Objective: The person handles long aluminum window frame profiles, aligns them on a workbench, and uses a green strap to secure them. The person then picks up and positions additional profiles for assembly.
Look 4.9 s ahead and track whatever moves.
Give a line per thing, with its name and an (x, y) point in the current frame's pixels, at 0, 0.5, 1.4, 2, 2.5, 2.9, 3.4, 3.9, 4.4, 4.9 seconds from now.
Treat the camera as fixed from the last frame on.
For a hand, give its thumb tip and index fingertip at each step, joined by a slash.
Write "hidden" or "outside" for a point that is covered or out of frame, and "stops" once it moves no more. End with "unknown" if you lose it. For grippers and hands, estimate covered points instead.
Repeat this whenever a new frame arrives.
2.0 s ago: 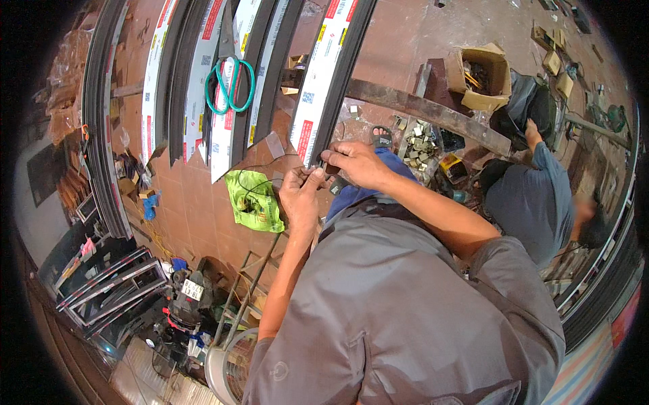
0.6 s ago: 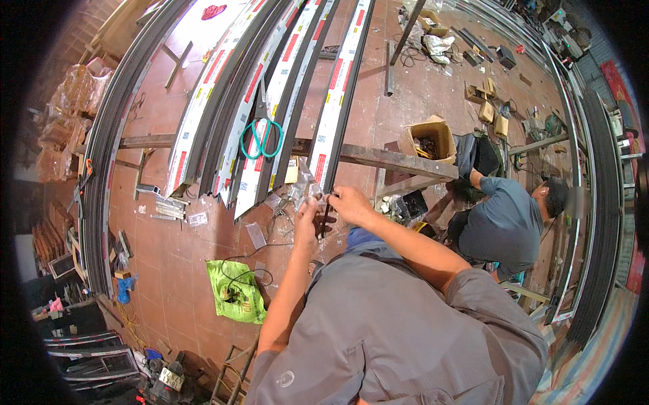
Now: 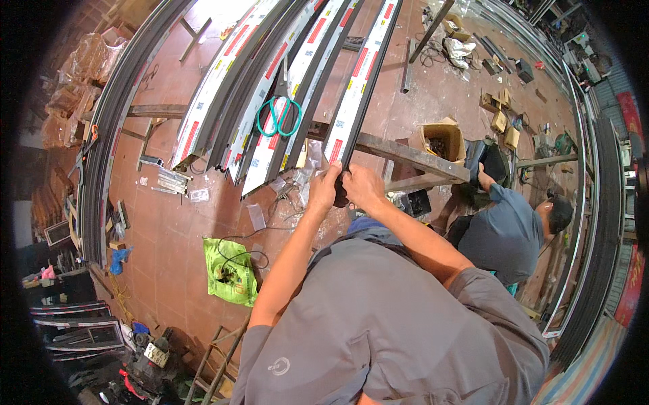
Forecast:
long aluminum profile with white label film: (365, 65) (360, 74) (361, 79) (363, 72) (364, 67) (364, 67) (363, 73) (360, 83) (357, 77) (359, 83)
black rubber seal strip: (341, 190) (339, 196) (341, 199) (344, 185) (343, 179) (342, 180) (343, 195) (337, 209) (292, 271) (321, 229)
left hand: (337, 161)/(343, 177) (330, 185)/(339, 195) (339, 203)/(341, 205) (339, 160)/(343, 175) (336, 161)/(344, 179) (335, 161)/(343, 178) (339, 208)/(341, 213) (334, 224)/(335, 232) (233, 352)/(231, 354) (299, 259)/(293, 250)
right hand: (345, 175)/(349, 179) (344, 179)/(351, 183) (344, 185)/(350, 193) (348, 181)/(353, 186) (353, 159)/(357, 162) (357, 146)/(361, 150) (350, 161)/(349, 170) (340, 187)/(339, 189) (345, 179)/(343, 184) (341, 201)/(343, 186)

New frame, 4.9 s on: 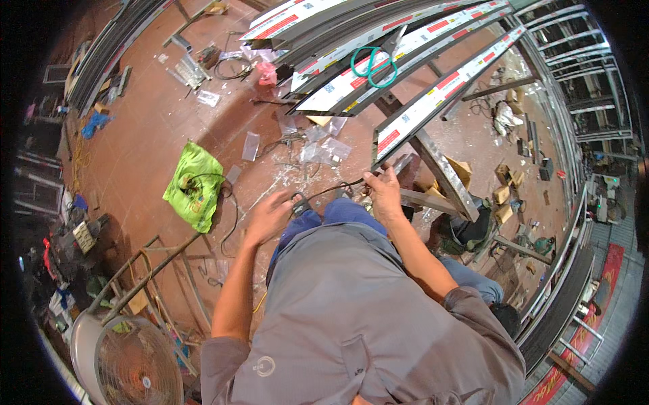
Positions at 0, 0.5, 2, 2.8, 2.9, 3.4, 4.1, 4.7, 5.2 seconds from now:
long aluminum profile with white label film: (446, 89) (449, 84) (456, 80) (441, 86) (442, 86) (437, 92) (436, 92) (430, 95) (437, 95)
black rubber seal strip: (330, 189) (375, 160) (379, 158) (361, 175) (361, 174) (355, 183) (332, 207) (342, 193) (349, 186)
left hand: (290, 207)/(286, 195) (371, 155)/(367, 165) (377, 148)/(375, 166) (358, 176)/(358, 185) (359, 178)/(355, 184) (353, 190)/(349, 190) (314, 225)/(316, 225) (333, 205)/(333, 200) (345, 191)/(346, 197)
right hand: (367, 174)/(373, 162) (393, 146)/(395, 151) (427, 118)/(425, 124) (426, 119)/(425, 130) (426, 119)/(425, 130) (437, 110)/(428, 114) stops

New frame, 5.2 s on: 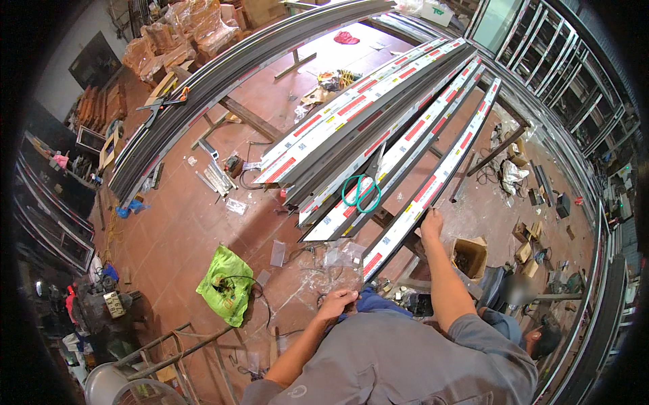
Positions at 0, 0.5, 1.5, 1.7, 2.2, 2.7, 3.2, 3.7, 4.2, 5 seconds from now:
black rubber seal strip: (360, 290) (356, 295) (357, 293) (357, 292) (357, 292) (352, 296) (366, 279) (362, 285) (366, 281) (306, 301)
left hand: (355, 295)/(357, 299) (349, 302)/(351, 304) (352, 303)/(352, 309) (351, 301)/(352, 303) (348, 301)/(348, 302) (338, 288)/(343, 295) (368, 278)/(364, 273) (358, 291)/(359, 296) (364, 285)/(364, 293) (249, 311)/(249, 312)
right hand: (429, 207)/(426, 207) (428, 206)/(424, 209) (429, 207)/(424, 210) (429, 207)/(424, 209) (428, 206)/(424, 210) (426, 213)/(427, 213) (394, 252)/(390, 259) (391, 256)/(386, 259) (385, 264)/(386, 267) (376, 273)/(371, 278)

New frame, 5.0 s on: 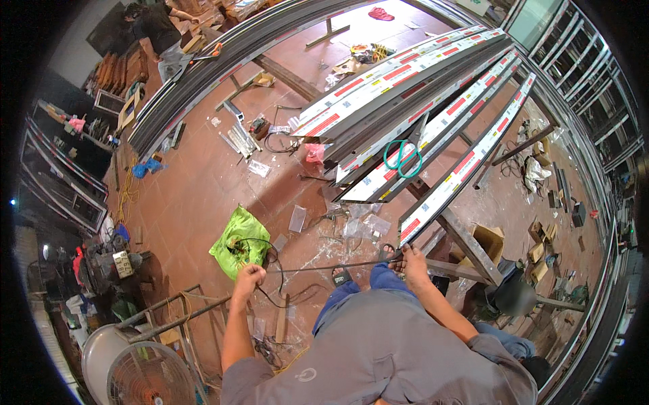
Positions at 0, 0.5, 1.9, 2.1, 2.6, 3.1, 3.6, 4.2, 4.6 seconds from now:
long aluminum profile with white label film: (465, 167) (464, 164) (464, 165) (464, 164) (464, 165) (461, 165) (458, 168) (457, 169) (449, 179)
black rubber seal strip: (330, 266) (349, 270) (405, 246) (406, 244) (407, 242) (403, 245) (393, 254) (382, 262) (368, 289)
left hand: (267, 273)/(266, 274) (301, 286)/(301, 290) (400, 241)/(399, 253) (399, 241)/(396, 256) (399, 239)/(399, 252) (399, 239)/(399, 252) (394, 244)/(397, 250) (390, 249)/(392, 257) (390, 254)/(390, 264)
right hand: (404, 244)/(399, 249) (393, 251)/(394, 250) (427, 227)/(427, 234) (427, 228)/(427, 234) (433, 217)/(436, 223) (459, 189)/(460, 193) (476, 168)/(477, 171) (493, 146)/(493, 148) (500, 129)/(500, 130)

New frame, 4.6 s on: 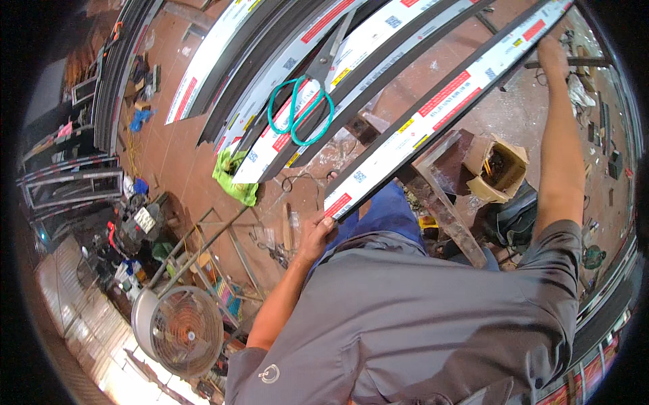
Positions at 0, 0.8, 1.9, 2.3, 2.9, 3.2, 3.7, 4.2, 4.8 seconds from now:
long aluminum profile with white label film: (446, 101) (460, 96) (479, 69) (472, 79) (454, 97) (457, 97) (462, 94) (460, 87) (497, 73)
black rubber seal strip: (345, 217) (308, 220) (353, 195) (335, 206) (306, 225) (302, 229) (305, 229) (301, 233) (310, 228)
left hand: (329, 218)/(336, 223) (271, 233)/(266, 233) (340, 192)/(350, 199) (323, 206)/(330, 209) (288, 230)/(300, 229) (289, 229)/(295, 220) (293, 221)/(297, 217) (282, 221)/(284, 220) (274, 226)/(282, 232)
right hand: (543, 41)/(543, 41) (449, 134)/(450, 119) (515, 61)/(505, 62) (520, 60)/(512, 59) (521, 70)/(508, 69) (512, 76)/(508, 80) (508, 82)/(509, 87) (520, 64)/(522, 72) (560, 46)/(557, 50)

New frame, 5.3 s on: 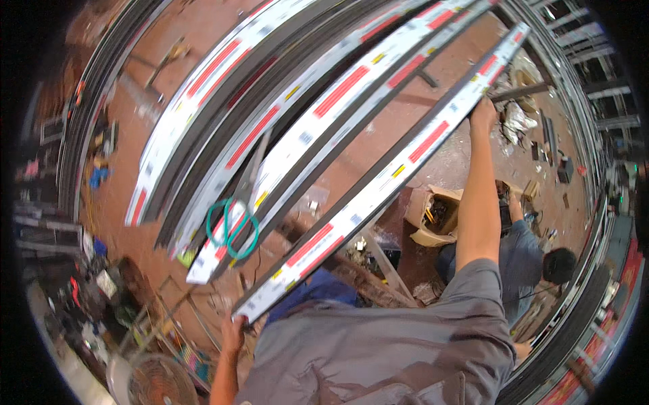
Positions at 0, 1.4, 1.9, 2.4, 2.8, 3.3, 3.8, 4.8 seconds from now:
long aluminum profile with white label film: (396, 174) (348, 213) (388, 174) (491, 159) hidden hidden hidden hidden
black rubber seal strip: (256, 320) (263, 314) (261, 305) (290, 324) outside hidden hidden hidden
left hand: (241, 315)/(240, 310) (249, 319)/(258, 318) (254, 315)/(251, 309) (275, 325)/(243, 270) (307, 359)/(252, 339) (265, 387)/(154, 384) unknown
right hand: (481, 93)/(480, 96) (418, 170)/(404, 166) (452, 122)/(442, 111) (441, 226)/(422, 203) unknown

